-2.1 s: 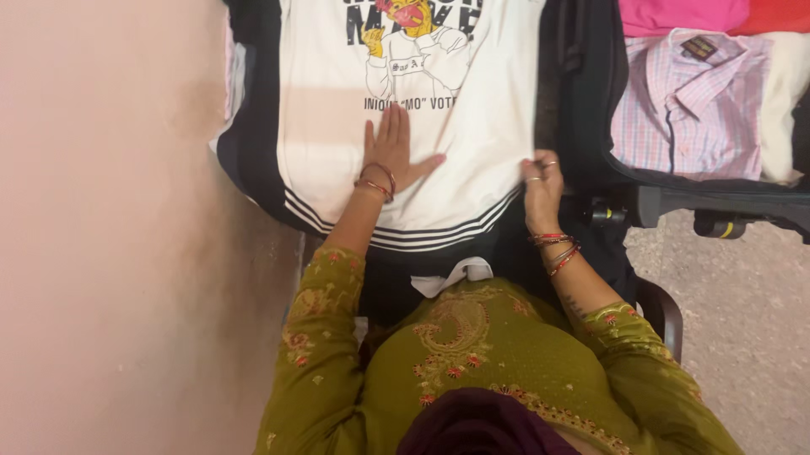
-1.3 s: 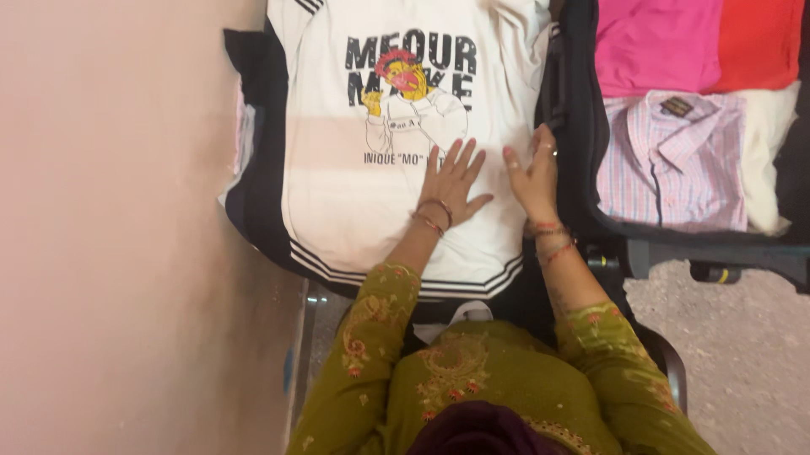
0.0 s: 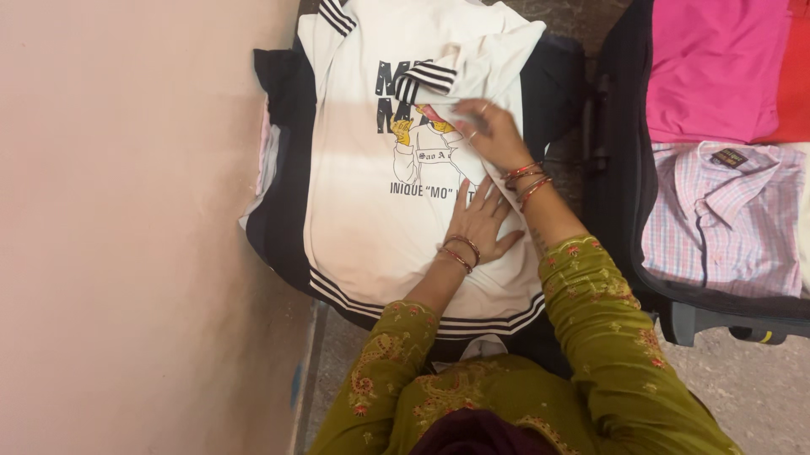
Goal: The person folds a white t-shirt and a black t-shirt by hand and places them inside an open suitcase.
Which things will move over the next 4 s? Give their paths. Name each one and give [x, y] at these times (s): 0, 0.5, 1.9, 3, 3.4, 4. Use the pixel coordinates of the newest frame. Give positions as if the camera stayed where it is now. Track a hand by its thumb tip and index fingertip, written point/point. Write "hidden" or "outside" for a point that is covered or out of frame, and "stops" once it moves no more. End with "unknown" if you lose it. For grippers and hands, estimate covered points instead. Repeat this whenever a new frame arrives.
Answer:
white printed t-shirt with black striped trim: [424, 158] [423, 160] [421, 156] [417, 156] [414, 140] [407, 148]
left hand: [520, 235]/[509, 193] [518, 233]/[507, 193] [509, 222]/[507, 180] [485, 171]/[483, 169] [451, 87]/[415, 80] [375, 78]/[352, 53]
right hand: [459, 124]/[458, 114] [522, 43]/outside [527, 237]/[543, 221] [474, 332]/[471, 305] [470, 229]/[502, 185] [459, 232]/[478, 182]

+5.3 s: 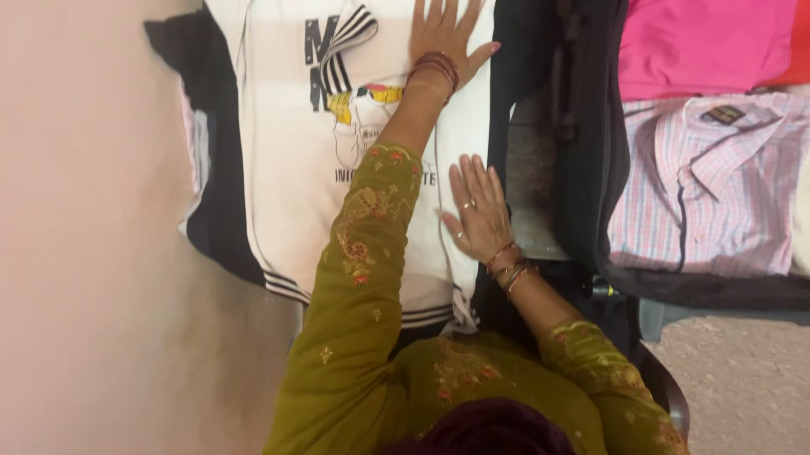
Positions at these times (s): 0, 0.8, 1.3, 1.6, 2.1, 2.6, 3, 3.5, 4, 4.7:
white printed t-shirt with black striped trim: [370, 145] [360, 145] [360, 145] [370, 113] [369, 108] [368, 114] stops
left hand: [502, 51]/outside [455, 217]/[435, 168] [394, 132]/[380, 109] [357, 43]/[335, 5] [427, 25]/outside [453, 113]/[454, 99] [494, 38]/[471, 6] [515, 37]/outside [466, 142]/[440, 87] [437, 250]/[396, 200]
right hand: [446, 212]/[458, 165] [430, 284]/[440, 238] [424, 201]/[438, 151] [425, 191]/[431, 141] [426, 184]/[438, 133] [424, 191]/[438, 145] [425, 193]/[435, 144] [432, 195]/[438, 146] [427, 193]/[434, 150] [419, 316]/[419, 264]

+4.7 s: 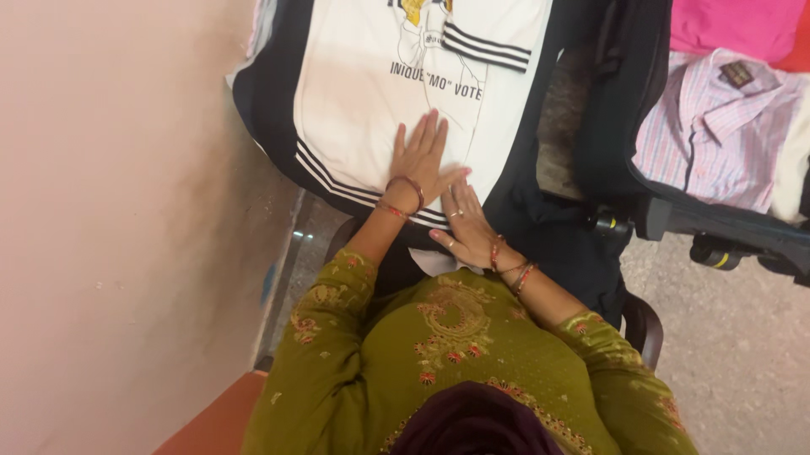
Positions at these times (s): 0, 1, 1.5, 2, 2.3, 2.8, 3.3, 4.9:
white printed t-shirt with black striped trim: [428, 57] [446, 48] [472, 63] [463, 51] [454, 43] [460, 48] [475, 53] [476, 57]
left hand: [468, 169]/[441, 119] outside outside [463, 1]/outside [359, 93]/[349, 72] [354, 161]/[346, 148] [391, 187]/[382, 186] [431, 73]/[411, 35]
right hand: [434, 229]/[446, 181] [470, 53]/[491, 12] [470, 54]/[490, 13] [469, 61]/[489, 21] [471, 68]/[489, 26] [474, 72]/[491, 34] [420, 57]/[435, 47] outside

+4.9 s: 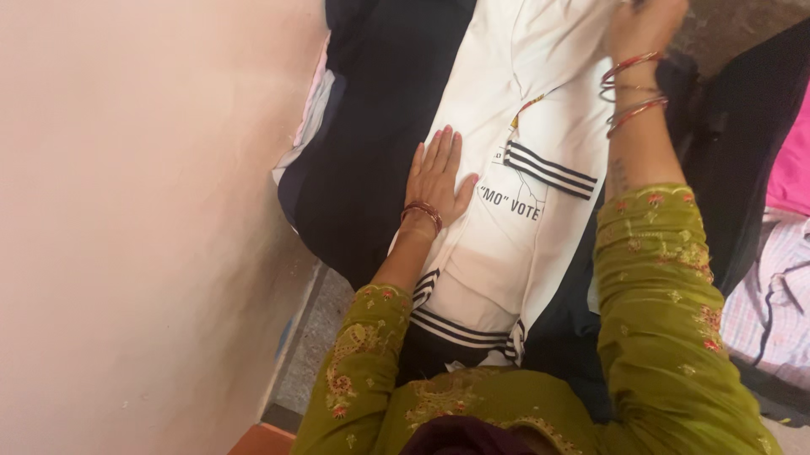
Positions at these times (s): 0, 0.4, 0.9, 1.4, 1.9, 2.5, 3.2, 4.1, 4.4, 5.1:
white printed t-shirt with black striped trim: [519, 152] [516, 154] [522, 152] [517, 157] [517, 157] [517, 157] [517, 157] [520, 166] [515, 161] [521, 169]
left hand: [473, 176]/[455, 134] [474, 178]/[454, 135] [476, 178]/[454, 139] [475, 177]/[453, 137] [477, 178]/[448, 129] [477, 176]/[465, 133] [479, 173]/[465, 132] [450, 286]/[453, 268] [424, 256]/[405, 237] [417, 280]/[404, 227]
right hand: outside [510, 113]/[495, 97] [494, 71]/[506, 60] [468, 70]/[479, 27] [465, 124]/[478, 82] [509, 144]/[550, 102] [509, 234]/[532, 192] [512, 312]/[522, 288] [542, 303]/[537, 291] [530, 335]/[520, 315]

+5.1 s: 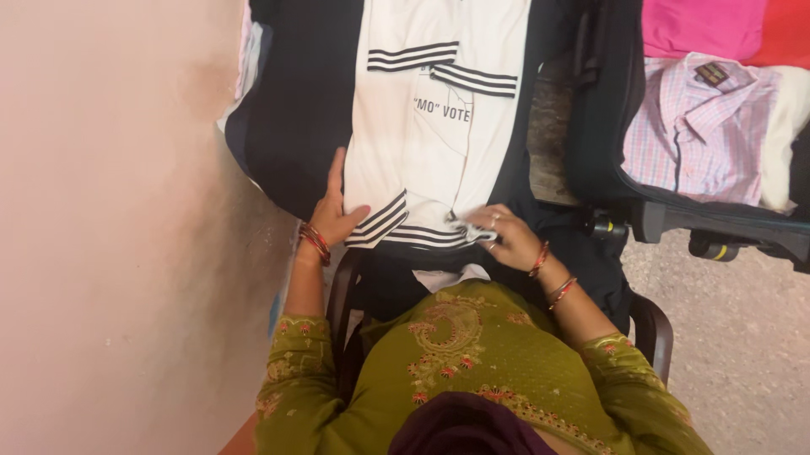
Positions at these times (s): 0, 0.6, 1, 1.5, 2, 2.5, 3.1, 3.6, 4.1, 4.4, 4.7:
white printed t-shirt with black striped trim: [435, 82] [438, 55] [443, 48] [435, 43] [435, 43] [435, 43] [435, 43] [440, 43] [445, 101] [447, 73] [439, 67]
left hand: [366, 208]/[347, 163] [366, 86]/[375, 89] [367, 74]/[374, 87] [430, 102]/[412, 58] [429, 97]/[409, 53] [409, 155]/[384, 101] [365, 150]/[369, 115] [360, 146]/[375, 130] [361, 208]/[376, 205] [371, 93]/[372, 88] [428, 100]/[409, 64]
right hand: [479, 242]/[464, 221] [506, 94]/[502, 88] [509, 84]/[514, 91] [452, 109]/[468, 68] [451, 108]/[472, 67] [446, 174]/[475, 107] [486, 168]/[477, 118] [511, 162]/[486, 127] [517, 215]/[493, 198] [520, 110]/[525, 88] [488, 101]/[510, 66]

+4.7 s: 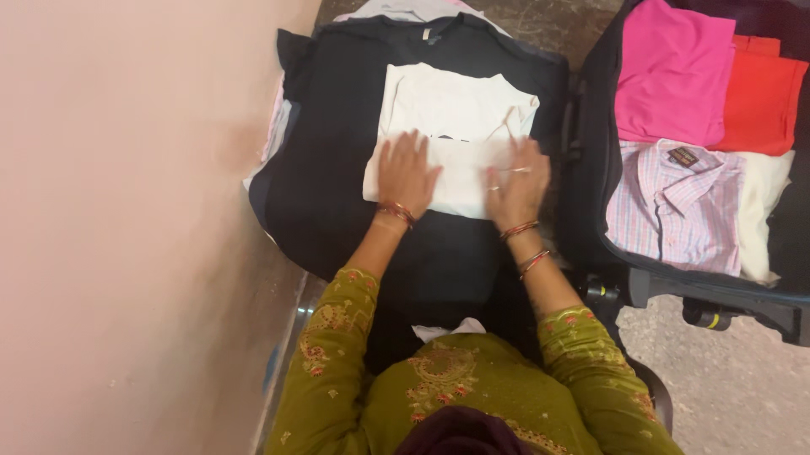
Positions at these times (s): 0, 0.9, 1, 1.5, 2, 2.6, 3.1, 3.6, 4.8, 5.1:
left hand: [438, 168]/[423, 138] [421, 217]/[396, 165] [408, 217]/[389, 168] [392, 210]/[393, 173] [392, 211]/[393, 174] [391, 210]/[393, 174] [392, 208]/[393, 173] [392, 201]/[395, 174] [401, 145]/[363, 122] [397, 151]/[371, 131]
right hand: [491, 171]/[510, 143] [469, 231]/[492, 179] [478, 236]/[499, 187] [493, 231]/[501, 185] [492, 230]/[501, 186] [493, 230]/[501, 186] [493, 230]/[502, 185] [493, 230]/[498, 187] [503, 160]/[516, 152] [494, 172]/[521, 155]

